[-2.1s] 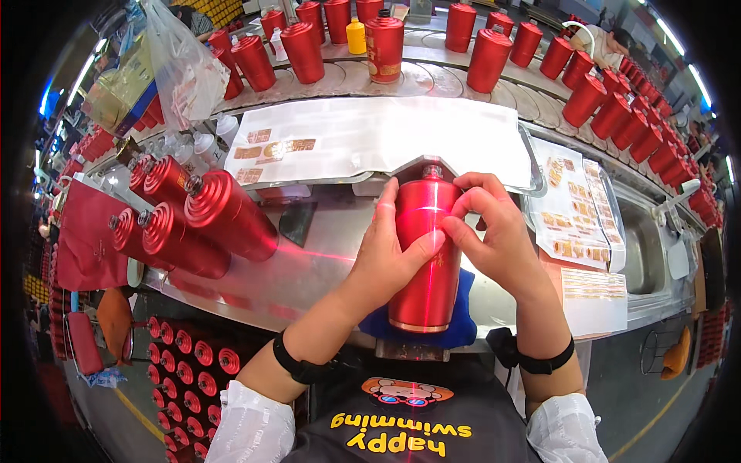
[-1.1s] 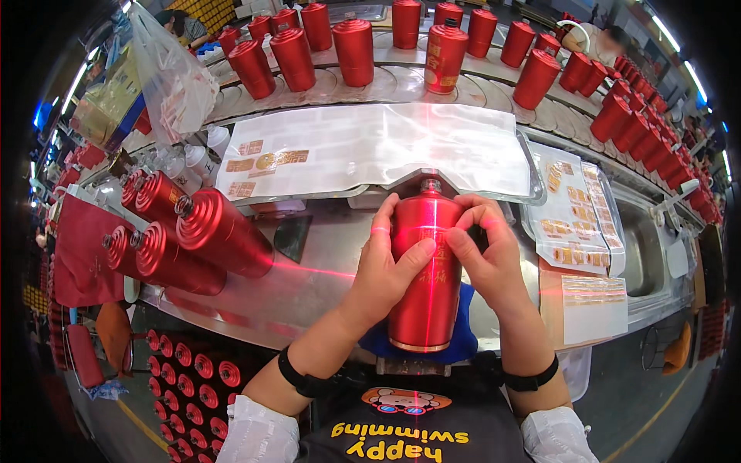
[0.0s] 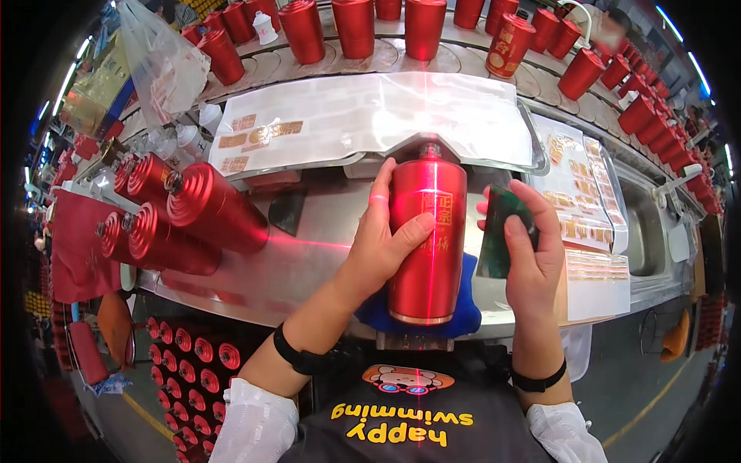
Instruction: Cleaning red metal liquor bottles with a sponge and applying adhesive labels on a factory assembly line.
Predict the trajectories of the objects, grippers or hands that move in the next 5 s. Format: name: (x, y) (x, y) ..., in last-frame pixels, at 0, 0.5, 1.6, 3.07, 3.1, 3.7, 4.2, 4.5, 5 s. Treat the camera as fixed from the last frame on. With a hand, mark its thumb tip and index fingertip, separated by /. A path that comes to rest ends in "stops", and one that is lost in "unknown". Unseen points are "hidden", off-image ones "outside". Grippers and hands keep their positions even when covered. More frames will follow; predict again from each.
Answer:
green scraper with black grip: (505, 230) (462, 300) (459, 293) (496, 214) (496, 213) (463, 191) (434, 172) (416, 162) (455, 284)
left hand: (430, 216)/(393, 166) (427, 213)/(389, 164) (427, 208)/(390, 160) (420, 200)/(394, 164) (422, 199)/(396, 163) (422, 201)/(395, 165) (417, 216)/(386, 169) (430, 238)/(387, 176) (419, 319)/(374, 237)
right hand: (507, 219)/(508, 185) (465, 289)/(464, 254) (466, 282)/(462, 247) (491, 210)/(495, 186) (491, 209)/(495, 185) (475, 248)/(441, 211) (482, 240)/(455, 198) (427, 180)/(426, 163) (447, 267)/(440, 255)

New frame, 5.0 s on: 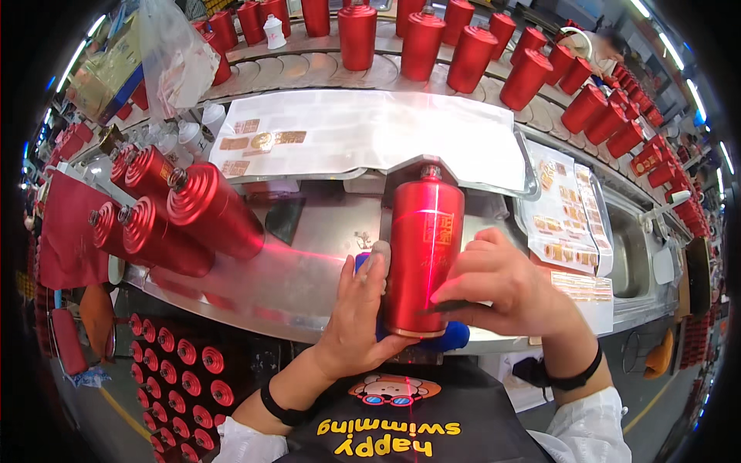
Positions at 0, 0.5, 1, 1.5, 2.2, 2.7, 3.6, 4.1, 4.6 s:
red metal liquor bottle: (424, 255) (415, 250) (414, 249) (430, 236) (231, 440) (238, 457) (238, 445) stops
green scraper with black grip: (457, 306) (431, 287) (444, 156) (510, 241) (490, 169) (422, 187) (295, 255) hidden hidden
left hand: (416, 336)/(380, 254) (403, 331)/(371, 258) (390, 182)/(393, 169) (438, 152)/(444, 159) (164, 409)/(162, 387) (223, 456)/(219, 458) (239, 452)/(235, 459) outside outside
right hand: (450, 289)/(446, 277) (445, 297)/(444, 288) (439, 159)/(453, 156) (504, 250)/(506, 230) (504, 154)/(500, 131) (433, 172)/(415, 139) (275, 255)/(263, 217) (312, 249)/(294, 212) (332, 249)/(325, 205)

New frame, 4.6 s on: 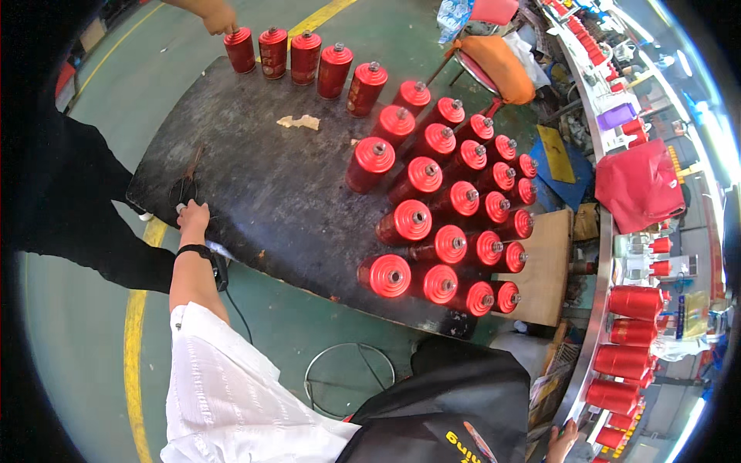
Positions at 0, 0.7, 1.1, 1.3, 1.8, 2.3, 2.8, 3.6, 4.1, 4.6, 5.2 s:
red metal liquor bottle: (614, 396) (614, 396) (614, 396) (614, 396) (614, 396) (614, 396) (610, 413) outside outside stops
black-handled scissors: (188, 183) (210, 209) (393, 277) (610, 289) (604, 259) (627, 293) stops
left hand: (204, 206)/(190, 200) (219, 224)/(215, 228) (339, 251)/(344, 241) (591, 261)/(582, 261) (620, 247)/(609, 241) (621, 402)/(635, 387) (637, 412)/(638, 404) (586, 450)/(573, 458) outside/(566, 452) (609, 372)/(609, 373) (559, 446)/(558, 439)
right hand: (553, 425)/(571, 419) (548, 432)/(564, 423) (536, 430)/(555, 421) (540, 445)/(563, 436) outside outside outside outside outside outside outside

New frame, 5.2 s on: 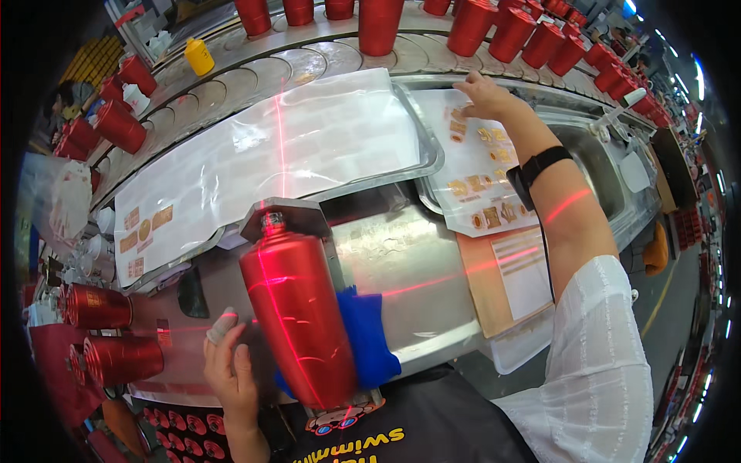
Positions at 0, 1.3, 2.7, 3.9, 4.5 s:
gold Chinese-character decal: (459, 125) (362, 215) (348, 251) (341, 258) (336, 251)
left hand: (242, 347)/(241, 327) (279, 316)/(310, 281) (314, 322)/(258, 256) (301, 317)/(257, 257) (289, 308)/(253, 250)
right hand: (463, 113)/(455, 89) (364, 296)/(375, 283) (304, 262)/(313, 249) (294, 260)/(305, 250) (333, 296)/(338, 231)

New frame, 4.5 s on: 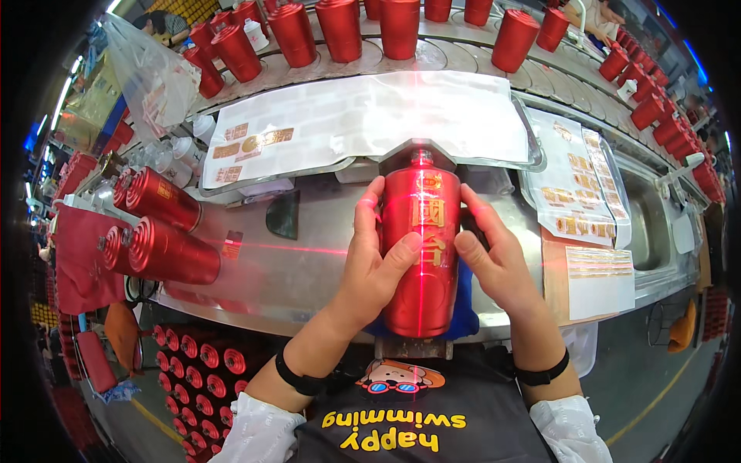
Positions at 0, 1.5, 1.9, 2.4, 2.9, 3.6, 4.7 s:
green scraper with black grip: hidden hidden hidden hidden hidden (473, 191) (497, 188)
gold Chinese-character decal: (428, 222) (430, 226) (429, 228) (426, 221) (431, 222) (426, 223) (431, 240)
left hand: (417, 235)/(383, 183) (414, 202)/(395, 169) (411, 195)/(397, 169) (414, 228)/(384, 175) (412, 282)/(384, 195) (418, 229)/(378, 164) (424, 226)/(452, 194)
right hand: (455, 237)/(462, 192) (449, 231)/(457, 191) (453, 230)/(457, 192) (451, 234)/(453, 193) (447, 247)/(456, 190) (465, 188)/(470, 162) (488, 179)/(489, 161)

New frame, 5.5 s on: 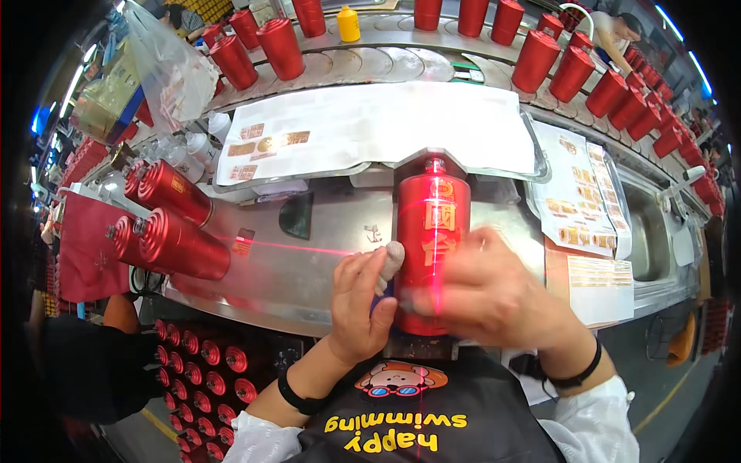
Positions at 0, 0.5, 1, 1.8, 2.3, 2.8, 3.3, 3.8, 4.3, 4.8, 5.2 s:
green scraper with black grip: (419, 303) (468, 225) (491, 150) (543, 184) (542, 172) (548, 187) (519, 137) (525, 122) hidden hidden hidden
gold Chinese-character decal: (441, 222) (445, 223) (454, 232) (449, 226) stops
gold strip label with round emblem: (266, 144) (266, 144) (266, 144) (266, 144) (258, 140) (259, 144) (508, 67) (461, 75) (462, 105) (442, 280) (439, 280)
left hand: (404, 303)/(384, 251) (439, 331)/(403, 253) (430, 320)/(409, 252) (232, 146)/(220, 149) (232, 117)/(227, 121) (248, 119)/(244, 121) outside (407, 54)/(403, 63) (421, 88)/(423, 63) (418, 298)/(419, 290) (414, 280)/(401, 289)
right hand: (450, 285)/(437, 268) (475, 239)/(477, 229) (478, 166)/(484, 148) (546, 180)/(538, 153) (551, 181)/(534, 168) (557, 186)/(538, 168) (526, 96)/(494, 84) (500, 92)/(501, 99) (482, 96)/(488, 91) (512, 287)/(524, 289) (490, 287)/(495, 293)

